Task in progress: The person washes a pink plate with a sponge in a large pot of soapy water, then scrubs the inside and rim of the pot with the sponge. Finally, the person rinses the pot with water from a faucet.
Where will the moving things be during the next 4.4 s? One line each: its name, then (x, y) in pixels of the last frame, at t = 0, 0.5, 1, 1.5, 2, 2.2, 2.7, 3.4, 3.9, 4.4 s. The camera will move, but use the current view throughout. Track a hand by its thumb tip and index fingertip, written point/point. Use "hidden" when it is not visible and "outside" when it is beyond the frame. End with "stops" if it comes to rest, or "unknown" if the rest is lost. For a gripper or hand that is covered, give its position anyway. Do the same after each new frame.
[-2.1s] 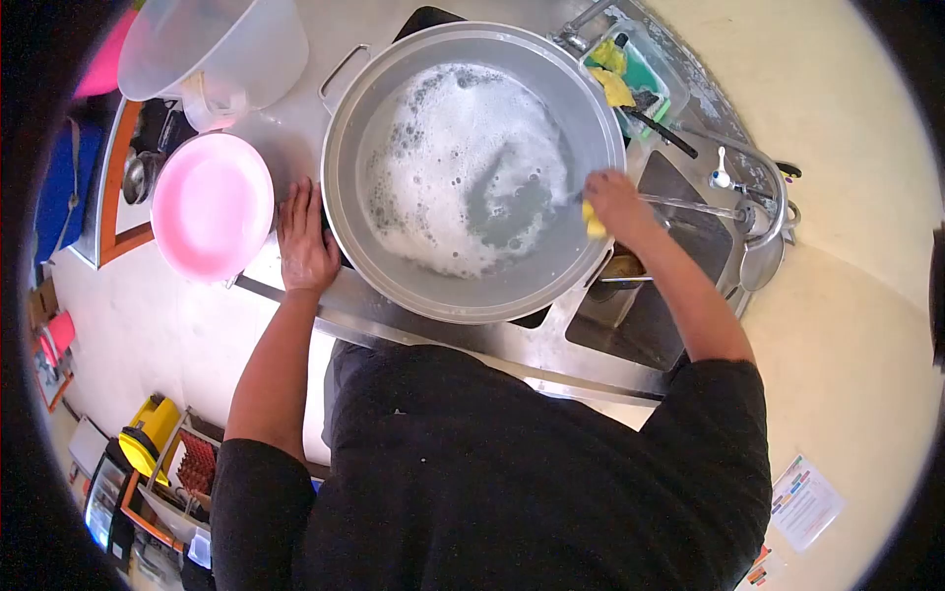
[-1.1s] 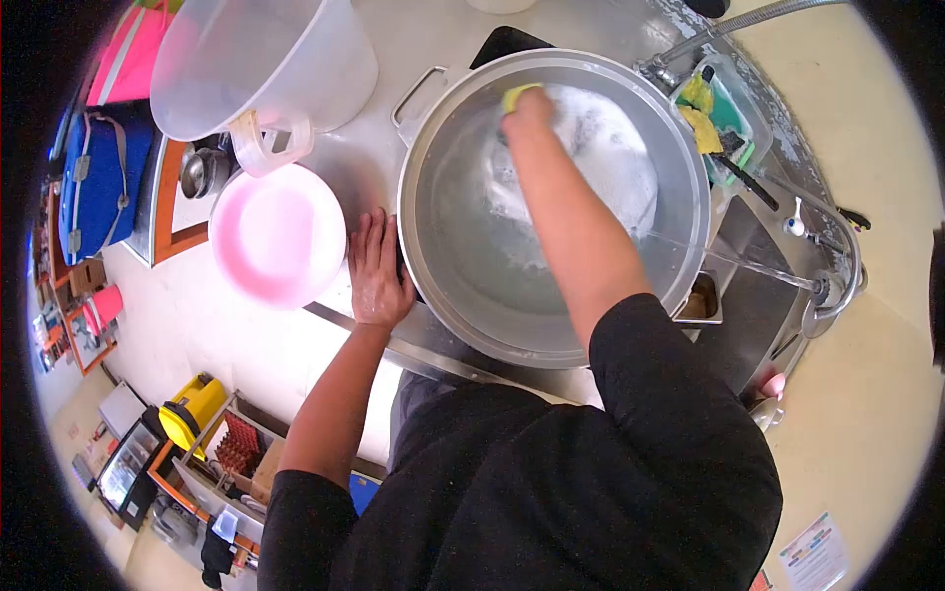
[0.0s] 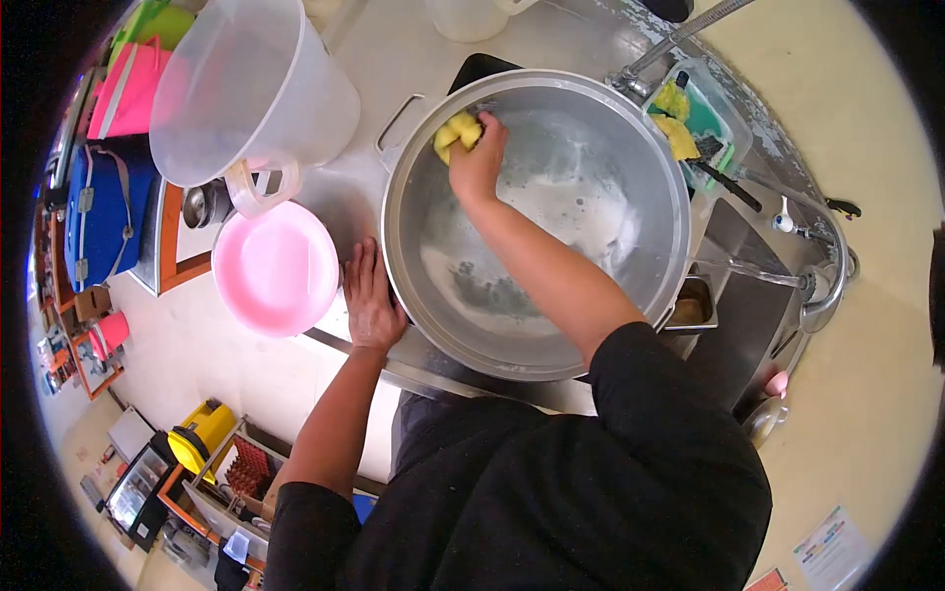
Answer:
yellow sponge with grey scourer: (458, 133) (621, 203) (579, 140) (619, 274) (431, 248) (491, 119) (535, 176) (640, 147) (453, 128) (537, 366)
right hand: (460, 141)/(481, 113) (628, 203)/(626, 194) (584, 140)/(582, 132) (629, 270)/(631, 266) (426, 254)/(427, 229) (489, 121)/(504, 111) (545, 181)/(552, 159) (624, 144)/(658, 148) (443, 148)/(449, 115) (555, 372)/(536, 373)

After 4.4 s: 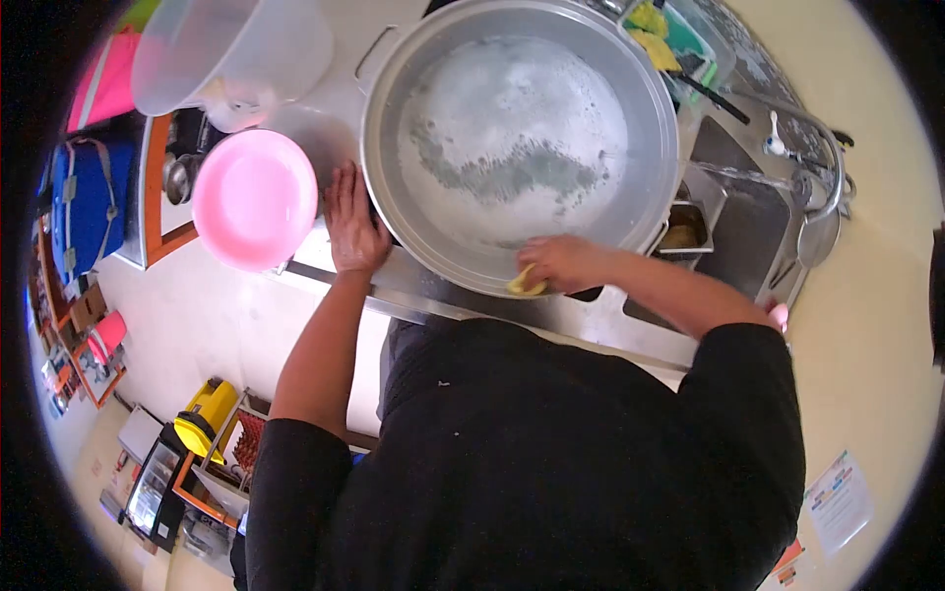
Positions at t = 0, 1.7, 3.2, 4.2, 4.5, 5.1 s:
yellow sponge with grey scourer: (527, 282) (584, 288) hidden hidden hidden hidden
right hand: (546, 288)/(526, 289) (573, 266)/(574, 259) (497, 169)/(488, 151) (483, 100)/(484, 81) (568, 118)/(562, 99) (476, 220)/(472, 217)

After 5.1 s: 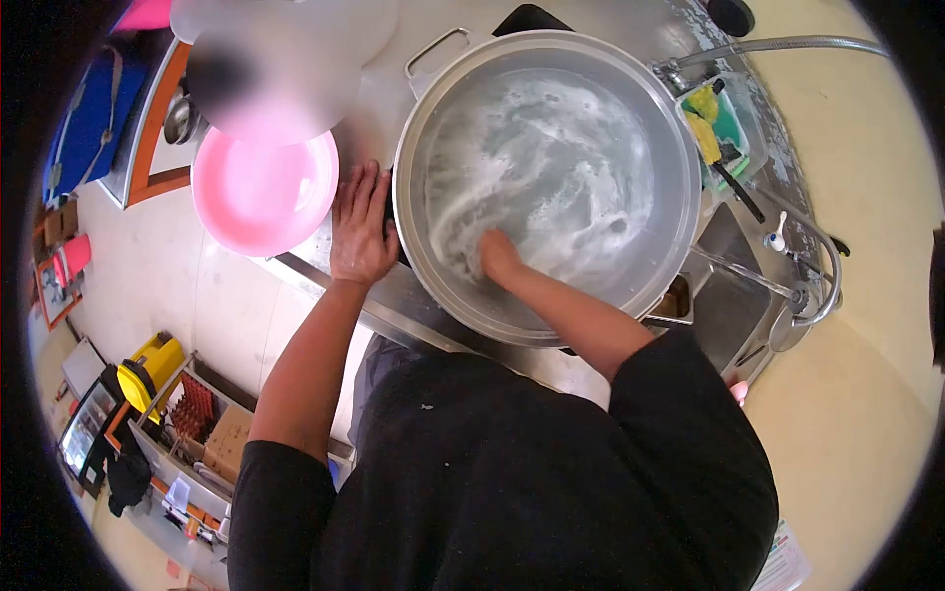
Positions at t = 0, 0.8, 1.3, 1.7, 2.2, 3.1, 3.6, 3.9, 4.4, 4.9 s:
right hand: (479, 249)/(475, 245) (615, 179)/(616, 179) (495, 268)/(494, 260) (503, 149)/(506, 144) (576, 240)/(578, 232) (585, 180)/(586, 169) (450, 240)/(442, 223) (461, 214)/(454, 199) (548, 173)/(550, 163) (495, 200)/(494, 187)

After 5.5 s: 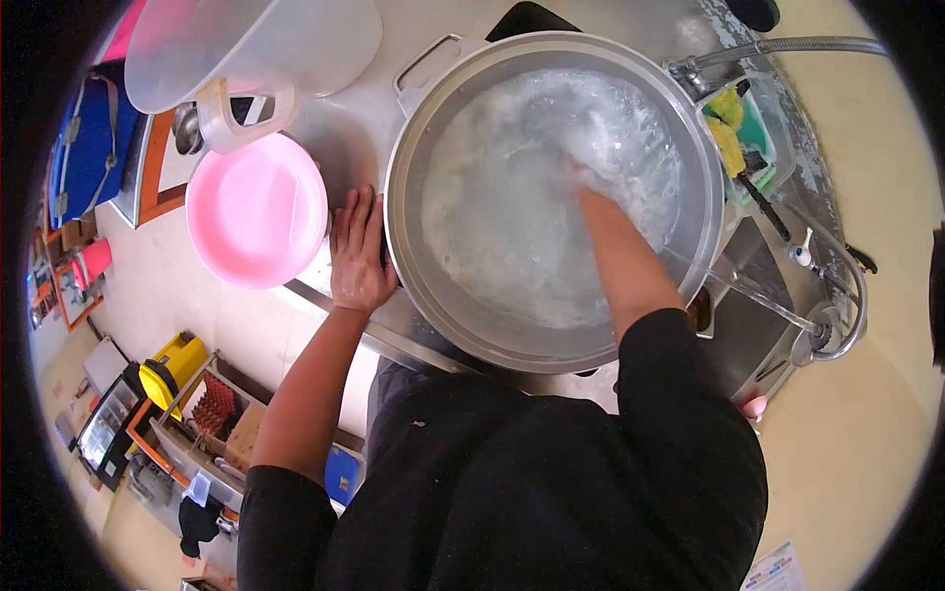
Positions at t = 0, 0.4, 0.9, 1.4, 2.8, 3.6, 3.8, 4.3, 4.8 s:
yellow sponge with grey scourer: hidden (634, 232) (520, 290) hidden (471, 181) hidden hidden hidden (430, 213)
right hand: (562, 163)/(564, 153) (597, 254)/(600, 244) (518, 305)/(520, 279) (612, 245)/(615, 232) (468, 164)/(480, 145) (611, 228)/(613, 218) (597, 178)/(607, 169) (442, 177)/(449, 164) (433, 192)/(436, 190)

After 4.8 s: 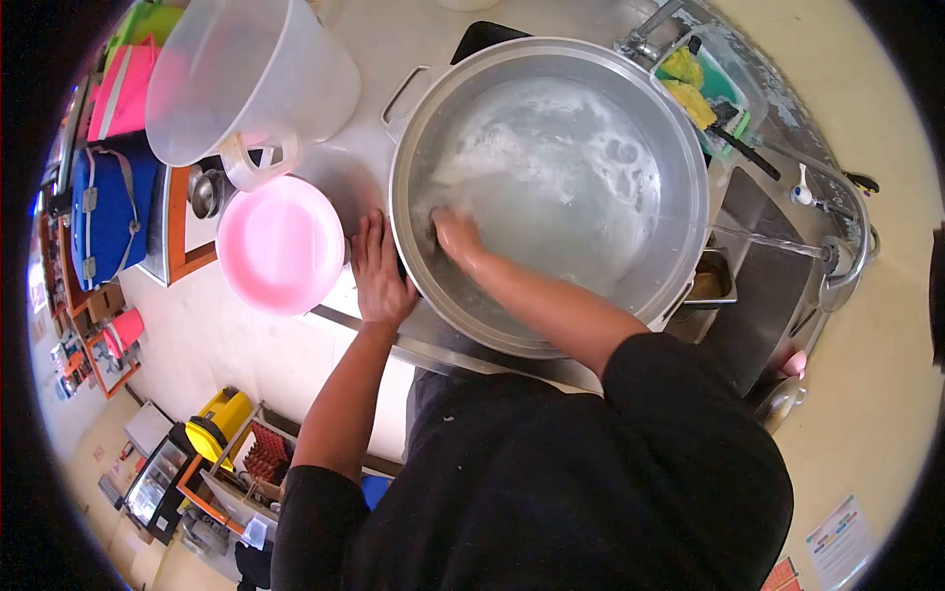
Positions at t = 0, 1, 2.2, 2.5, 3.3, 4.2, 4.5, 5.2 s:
right hand: (435, 209)/(439, 208) (554, 299)/(553, 283) (606, 188)/(610, 179) (538, 278)/(540, 261) (582, 192)/(589, 178) unknown

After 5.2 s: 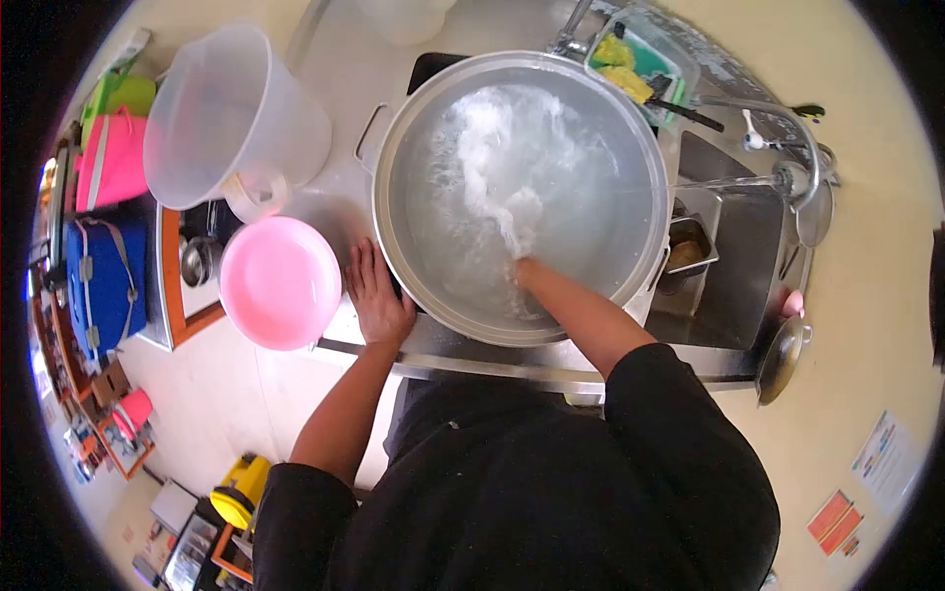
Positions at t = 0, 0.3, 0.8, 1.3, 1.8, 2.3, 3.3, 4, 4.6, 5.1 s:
left hand: (403, 284)/(374, 242) (406, 288)/(387, 252) (414, 295)/(395, 261) (414, 294)/(387, 254) (417, 296)/(382, 250) (416, 295)/(380, 248) (419, 292)/(381, 249) (409, 279)/(373, 241) (414, 291)/(382, 255) (413, 294)/(380, 256)

